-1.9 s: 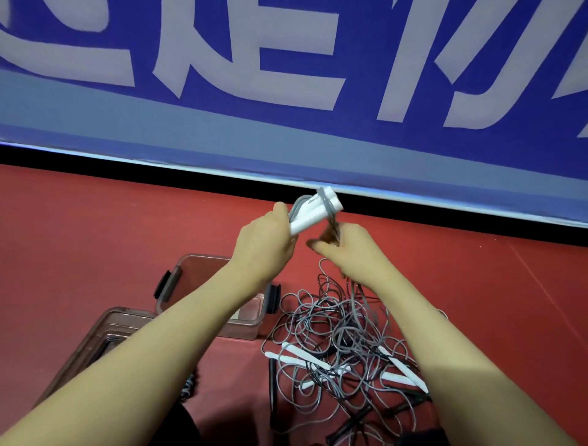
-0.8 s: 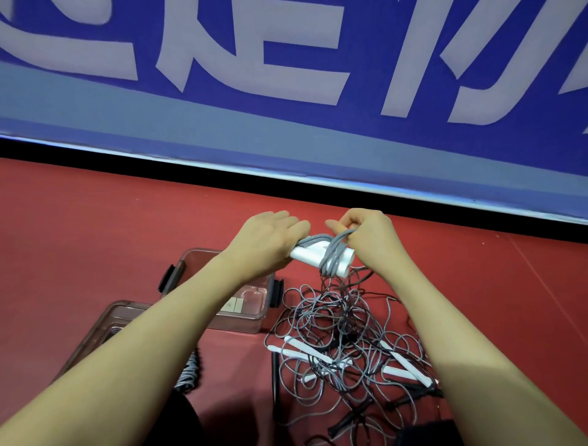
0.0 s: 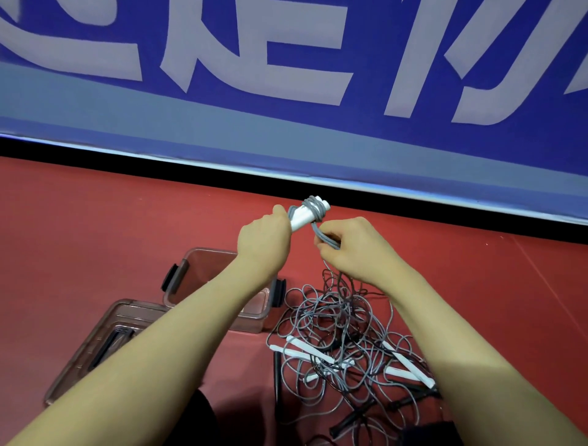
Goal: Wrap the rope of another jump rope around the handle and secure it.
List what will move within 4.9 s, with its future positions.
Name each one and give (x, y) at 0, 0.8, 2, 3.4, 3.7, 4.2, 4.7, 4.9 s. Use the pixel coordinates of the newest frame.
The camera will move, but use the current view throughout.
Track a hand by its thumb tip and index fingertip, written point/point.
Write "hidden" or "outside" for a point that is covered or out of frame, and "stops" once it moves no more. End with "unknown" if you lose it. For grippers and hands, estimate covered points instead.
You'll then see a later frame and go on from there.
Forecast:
grey jump rope with white handles: (308, 212) (337, 250) (335, 264) (324, 267) (333, 270) (312, 197) (304, 224) (319, 245)
left hand: (275, 224)/(275, 218) (304, 234)/(308, 232) (306, 251)/(306, 255) (294, 258)/(294, 260) (313, 245)/(316, 244) (294, 209)/(286, 203) (275, 228)/(278, 218) (292, 236)/(296, 228)
right hand: (321, 241)/(328, 247) (337, 225)/(345, 230) (335, 219)/(345, 222) (339, 234)/(332, 230) (338, 235)/(345, 233) (313, 244)/(322, 245) (322, 228)/(309, 224) (331, 219)/(328, 218)

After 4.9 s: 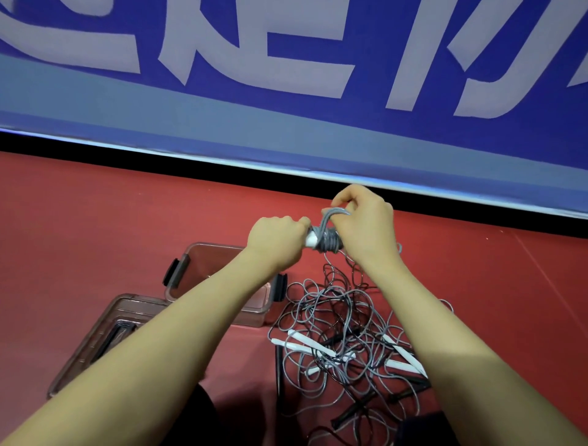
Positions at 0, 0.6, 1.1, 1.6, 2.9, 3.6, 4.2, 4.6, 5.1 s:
grey jump rope with white handles: (322, 238) (341, 252) (317, 195) (309, 237) (312, 187) (306, 194) (323, 251) (326, 266) (318, 272)
left hand: (295, 230)/(298, 222) (323, 242)/(323, 232) (296, 207)/(294, 193) (288, 230)/(288, 222) (290, 204)/(275, 192) (282, 212)/(268, 194) (278, 255)/(280, 243) (293, 263)/(289, 250) (270, 273)/(276, 261)
right hand: (335, 213)/(331, 211) (343, 227)/(341, 229) (306, 246)/(318, 249) (322, 232)/(311, 219) (306, 241)/(315, 249) (309, 231)/(317, 242) (329, 224)/(322, 226) (332, 234)/(328, 226) (330, 239)/(328, 214)

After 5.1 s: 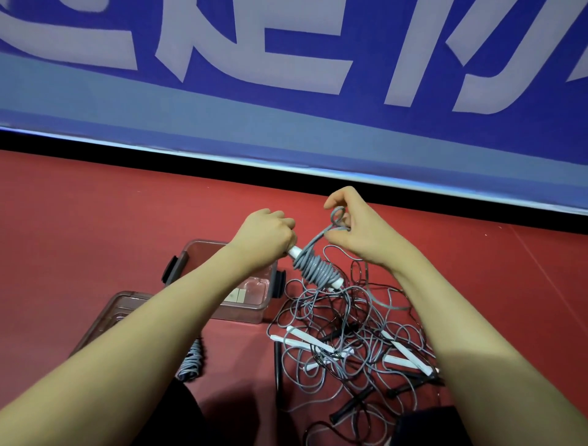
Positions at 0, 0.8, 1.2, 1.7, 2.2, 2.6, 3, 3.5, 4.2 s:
grey jump rope with white handles: (315, 268) (319, 265) (327, 266) (306, 182) (294, 185) (298, 212) (314, 253) (312, 271) (308, 183)
left hand: (267, 270)/(273, 257) (270, 261)/(275, 254) (314, 241)/(295, 241) (299, 214)/(292, 199) (282, 212)/(271, 198) (268, 220)/(268, 209) (281, 245)/(277, 239) (290, 242)/(281, 247) (297, 207)/(284, 199)
right hand: (326, 235)/(324, 211) (339, 221)/(320, 202) (325, 221)/(318, 217) (320, 204)/(315, 206) (313, 225)/(315, 247) (297, 238)/(319, 247) (311, 219)/(310, 227) (316, 221)/(315, 221) (311, 227)/(320, 230)

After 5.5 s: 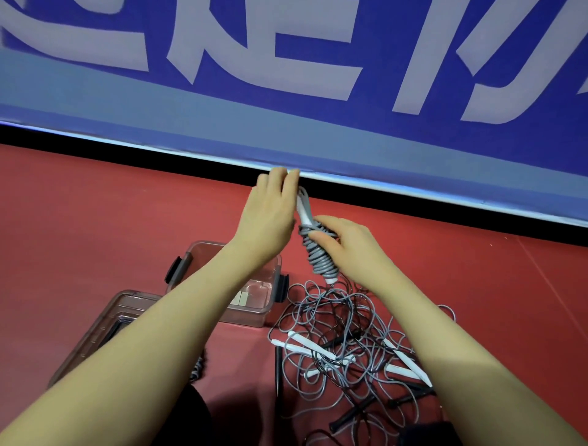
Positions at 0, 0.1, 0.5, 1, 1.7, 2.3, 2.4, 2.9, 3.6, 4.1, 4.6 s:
grey jump rope with white handles: (316, 244) (319, 232) (324, 217) (313, 208) (333, 204) (322, 208) (320, 209) (326, 227) (327, 236) (327, 227) (325, 219)
left hand: (284, 216)/(290, 184) (304, 229)/(308, 187) (329, 251)/(324, 194) (300, 228)/(299, 202) (328, 224)/(321, 181) (319, 228)/(322, 198) (314, 228)/(316, 203) (296, 242)/(311, 225) (323, 250)/(319, 230) (333, 218)/(321, 223) (325, 212)/(312, 223)
right hand: (308, 229)/(307, 219) (317, 218)/(312, 211) (319, 221)/(317, 208) (321, 223)/(321, 220) (352, 213)/(341, 204) (336, 215)/(321, 208) (335, 209)/(330, 209) (340, 225)/(337, 209) (347, 229)/(343, 223) (344, 222)/(341, 217) (338, 228)/(334, 207)

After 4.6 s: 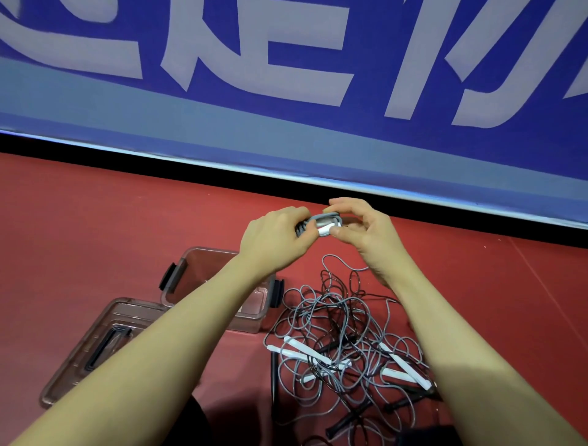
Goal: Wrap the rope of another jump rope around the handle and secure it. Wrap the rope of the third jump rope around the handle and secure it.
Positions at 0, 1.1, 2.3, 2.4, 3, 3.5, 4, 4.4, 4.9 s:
grey jump rope with white handles: (316, 225) (333, 234) (334, 257) (331, 261) (221, 309) (204, 338) (211, 334) (212, 374) (212, 374)
left hand: (316, 218)/(304, 229) (322, 254)/(309, 238) (327, 251)/(318, 231) (321, 253)/(314, 236) (249, 295)/(246, 285) (219, 346)/(213, 349) (217, 340)/(204, 337) (262, 342)/(259, 341) (314, 308)/(318, 295)
right hand: (329, 233)/(325, 213) (341, 215)/(345, 220) (348, 208)/(344, 212) (341, 212)/(337, 212) (264, 302)/(251, 295) (230, 351)/(221, 351) (233, 352)/(224, 349) (285, 329)/(281, 328) (334, 316)/(329, 297)

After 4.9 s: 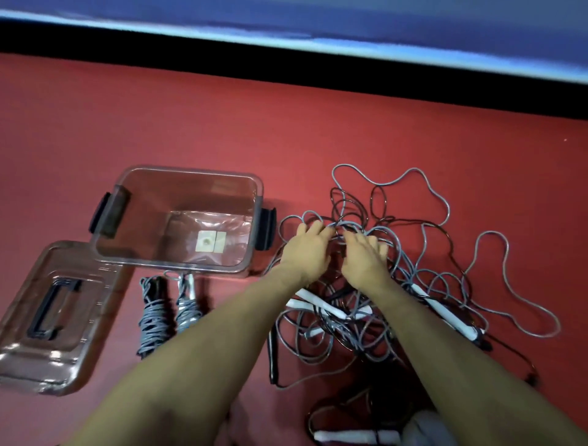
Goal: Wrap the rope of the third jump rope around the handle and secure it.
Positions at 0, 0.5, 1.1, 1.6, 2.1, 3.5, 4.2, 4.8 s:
grey jump rope with white handles: (345, 280) (344, 261) (439, 232) (443, 39) (327, 1) (277, 108) (351, 165) (285, 132)
left hand: (323, 249)/(329, 228) (330, 205)/(318, 211) unknown
right hand: (352, 256)/(345, 229) (361, 218)/(357, 221) (347, 212)/(338, 180) unknown

